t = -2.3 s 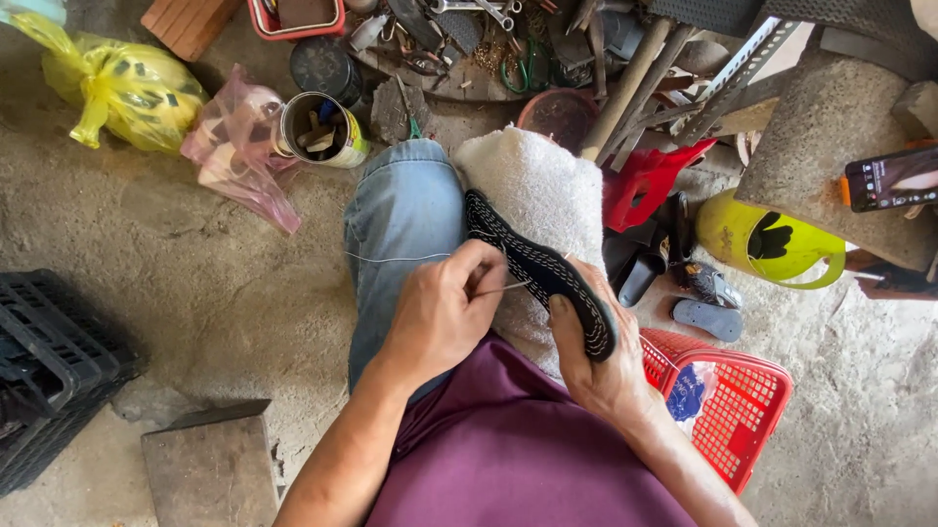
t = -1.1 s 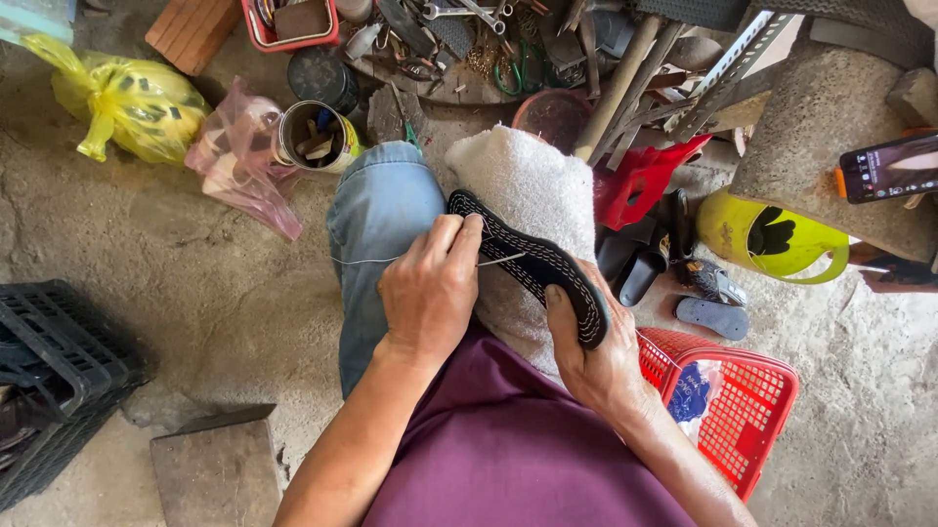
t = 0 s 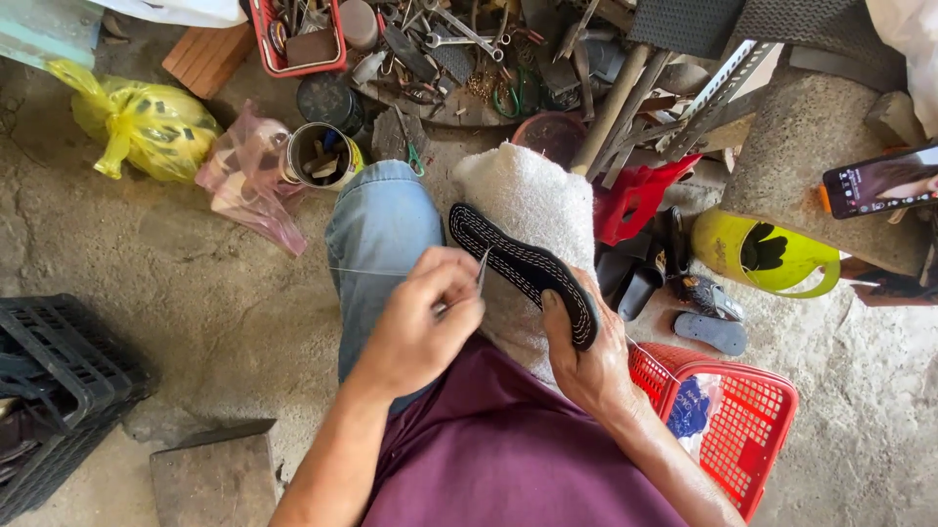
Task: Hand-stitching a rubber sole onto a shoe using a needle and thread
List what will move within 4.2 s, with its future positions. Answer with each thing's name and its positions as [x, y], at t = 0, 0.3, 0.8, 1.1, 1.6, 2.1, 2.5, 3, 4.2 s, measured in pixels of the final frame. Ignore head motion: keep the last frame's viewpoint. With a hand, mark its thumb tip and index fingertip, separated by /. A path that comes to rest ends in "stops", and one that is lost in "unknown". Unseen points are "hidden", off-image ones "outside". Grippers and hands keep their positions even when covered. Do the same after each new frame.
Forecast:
black shoe sole with white stitching: [528, 269] [519, 279] [518, 281] [507, 296] [522, 293] [533, 290] [553, 276] [561, 276] [508, 297]
stitching awl needle: [448, 305] [121, 428] [451, 330] [486, 333] [502, 333] [513, 332] [478, 281] [495, 277] [472, 280]
white thread: [403, 275] [306, 318] [394, 277] [406, 293] [409, 294] [414, 295] [382, 295] [406, 295] [365, 274]
left hand: [475, 309]/[469, 316] [63, 403]/[70, 448] [452, 306]/[425, 240] [472, 320]/[476, 285] [481, 323]/[493, 280] [493, 329]/[498, 279] [469, 315]/[476, 268] [465, 322]/[487, 272] [451, 302]/[485, 264]
right hand: [549, 295]/[542, 270] [533, 311]/[527, 266] [530, 319]/[539, 318] [520, 372]/[538, 336] [593, 395]/[550, 281] [544, 330]/[554, 336] [565, 303]/[557, 284] [580, 299]/[567, 282] [520, 341]/[520, 273]

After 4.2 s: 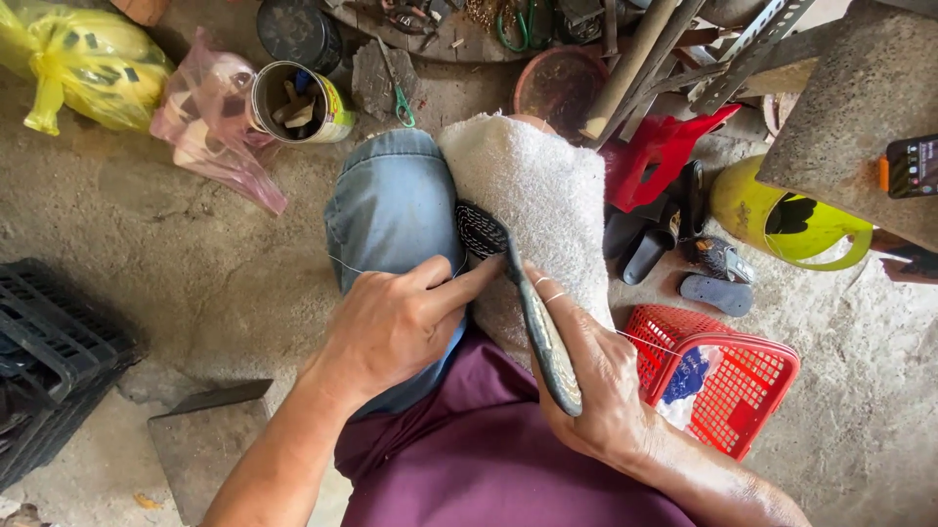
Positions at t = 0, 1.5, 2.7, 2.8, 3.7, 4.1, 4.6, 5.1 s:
black shoe sole with white stitching: [525, 300] [464, 317] [473, 314] [474, 317] [528, 294] [544, 288] [534, 298] [542, 281]
stitching awl needle: [481, 274] [466, 267] [467, 265] [470, 264] [483, 286] [460, 301] [508, 364] [501, 286]
white thread: [355, 269] [512, 269] [499, 283] [496, 265] [459, 271] [461, 258] [430, 288] [374, 283]
left hand: [457, 298]/[497, 257] [444, 278]/[453, 281] [467, 276]/[455, 279] [468, 278]/[457, 281] [538, 323]/[467, 308] [461, 283]/[451, 260] [508, 330]/[501, 349] [473, 252]/[482, 246]
right hand: [537, 349]/[541, 275] [513, 275]/[509, 240] [525, 299]/[515, 290] [511, 277]/[502, 257] [689, 459]/[626, 373] [574, 323]/[551, 269] [558, 330]/[538, 309] [578, 326]/[563, 307]

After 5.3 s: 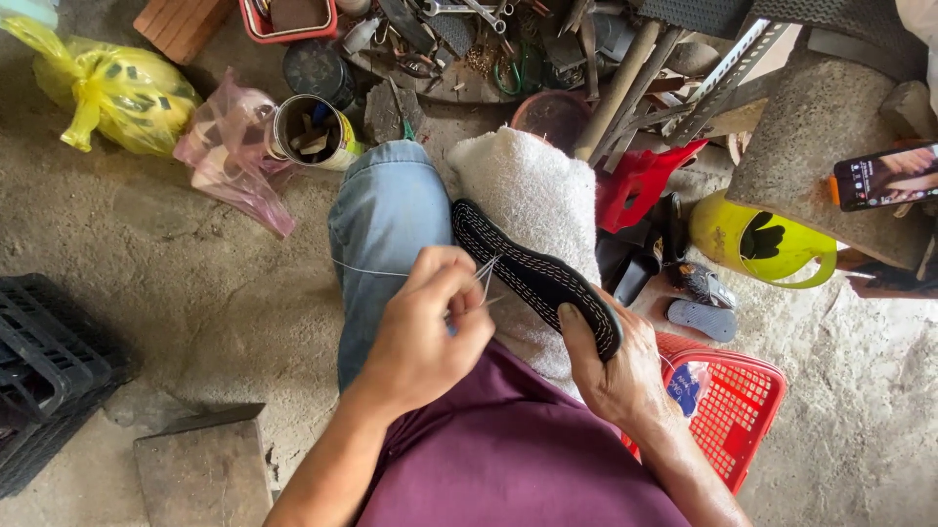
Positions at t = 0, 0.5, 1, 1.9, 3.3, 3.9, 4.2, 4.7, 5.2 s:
black shoe sole with white stitching: [536, 275] [539, 274] [535, 283] [515, 285] [548, 264] [563, 270] [564, 271] [516, 283] [507, 298]
stitching awl needle: [478, 306] [35, 383] [504, 327] [490, 326] [470, 267] [514, 268] [515, 269] [485, 270] hidden
white thread: [402, 274] [292, 307] [411, 290] [411, 287] [421, 279] [416, 278] [417, 279] [404, 284] [453, 268]
left hand: [480, 309]/[476, 314] [60, 345]/[54, 367] [489, 299]/[498, 270] [475, 302]/[484, 270] [447, 318]/[454, 276] [480, 314]/[504, 269] [483, 314]/[506, 271] [444, 315]/[478, 268] [454, 298]/[487, 264]
right hand: [567, 311]/[554, 296] [574, 314]/[573, 322] [543, 323]/[564, 342] [523, 409]/[547, 282] [569, 294]/[559, 271] [581, 298]/[572, 279] [581, 298]/[569, 283] [532, 327]/[531, 276] [516, 351]/[522, 278]

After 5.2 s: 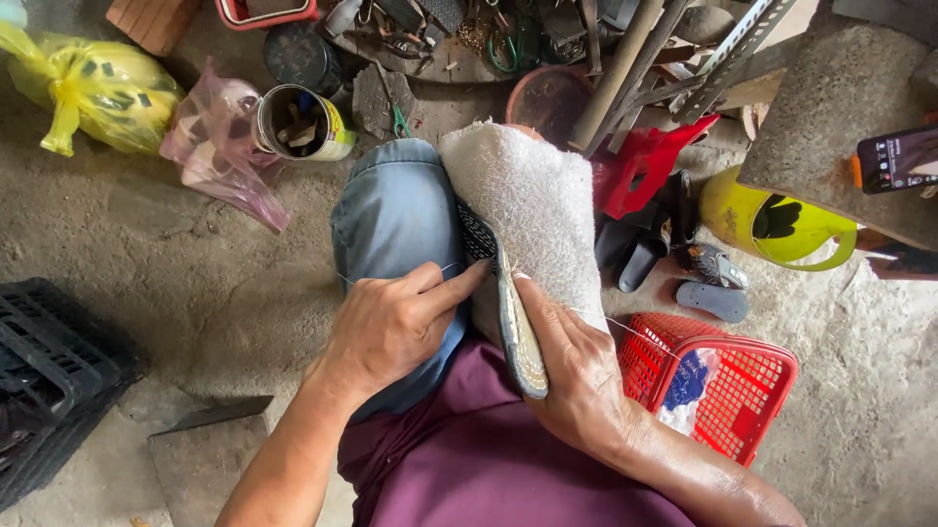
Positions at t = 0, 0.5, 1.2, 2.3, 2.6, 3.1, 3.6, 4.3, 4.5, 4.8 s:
black shoe sole with white stitching: [506, 297] [459, 307] [465, 313] [529, 289] [534, 279] [538, 286] [539, 278] [530, 279] [534, 281] [533, 289]
stitching awl needle: hidden hidden [479, 263] [485, 291] [492, 303] [489, 308] [461, 315] [481, 328] [487, 331] [479, 339]
white thread: [447, 268] [528, 261] [497, 266] [442, 275] [409, 278] [417, 274] [399, 283] [406, 287] [382, 307] [383, 311]
left hand: [450, 298]/[482, 262] [433, 294]/[426, 279] [454, 272]/[445, 293] [512, 316]/[468, 308] [487, 296]/[488, 292] [486, 297]/[467, 319] [492, 313]/[490, 316] [331, 311]/[317, 285] [467, 301]/[459, 275] [474, 315]/[477, 285]
right hand: [516, 352]/[520, 278] [598, 266]/[627, 275] [512, 276]/[500, 257] [548, 335]/[561, 265] [561, 320]/[543, 284] [561, 316]/[560, 330] [571, 317]/[568, 329] [566, 332]/[563, 330] [551, 343]/[553, 330] [546, 402]/[569, 335]

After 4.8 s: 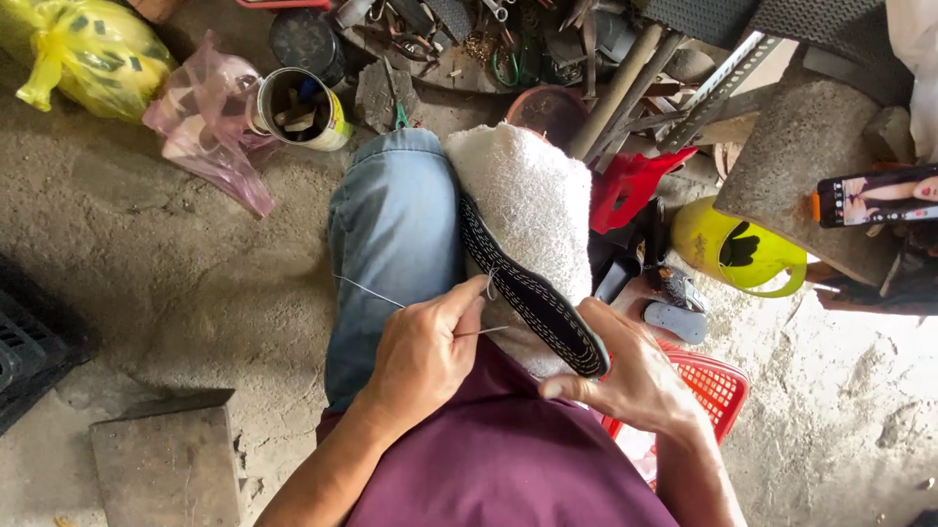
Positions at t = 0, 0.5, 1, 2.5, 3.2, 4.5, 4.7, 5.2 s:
black shoe sole with white stitching: [531, 290] [522, 296] [530, 293] [555, 264] [530, 280] [493, 288] [485, 302] [484, 312]
stitching awl needle: [478, 332] [486, 339] [504, 340] [511, 271] [507, 266] [485, 266] [464, 277] [414, 317]
white thread: [384, 297] [618, 287] [397, 303] [380, 303] [360, 280] [506, 267] [502, 273] [444, 290]
left hand: [475, 309]/[480, 279] [478, 313]/[495, 285] [489, 314]/[509, 283] [481, 311]/[513, 276] [474, 295]/[507, 261] [473, 264]/[477, 272] [477, 286]/[449, 288] [466, 345]/[400, 344]
right hand: [539, 398]/[559, 337] [728, 301]/[703, 326] [589, 417]/[541, 328] [581, 282]/[569, 254] [542, 320]/[546, 280] [515, 285]/[509, 252] [527, 290]/[524, 239] [556, 375]/[549, 370]

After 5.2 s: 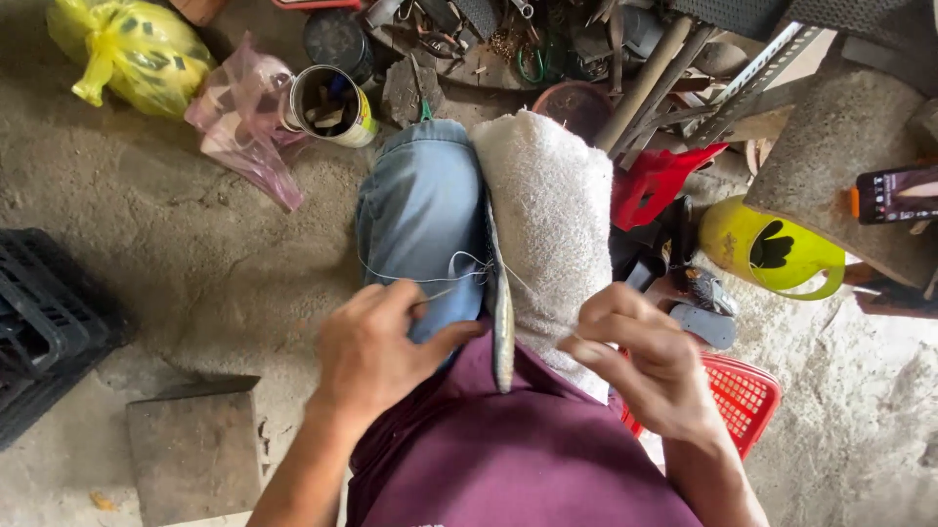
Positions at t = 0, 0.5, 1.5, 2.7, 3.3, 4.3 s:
black shoe sole with white stitching: [500, 296] [560, 271] [545, 287] [536, 274] [526, 270] [572, 246]
stitching awl needle: [431, 299] [475, 276] [534, 325] hidden [508, 316] [520, 259]
white thread: [462, 271] [491, 267] [442, 270] hidden [414, 276] [415, 272]
left hand: [481, 328]/[416, 325] [494, 307]/[456, 289] [516, 313]/[506, 326] unknown
right hand: [571, 355]/[564, 351] [598, 306]/[592, 252] [572, 328]/[557, 323] [578, 355]/[598, 316] [529, 392]/[551, 262] [578, 268]/[593, 256]

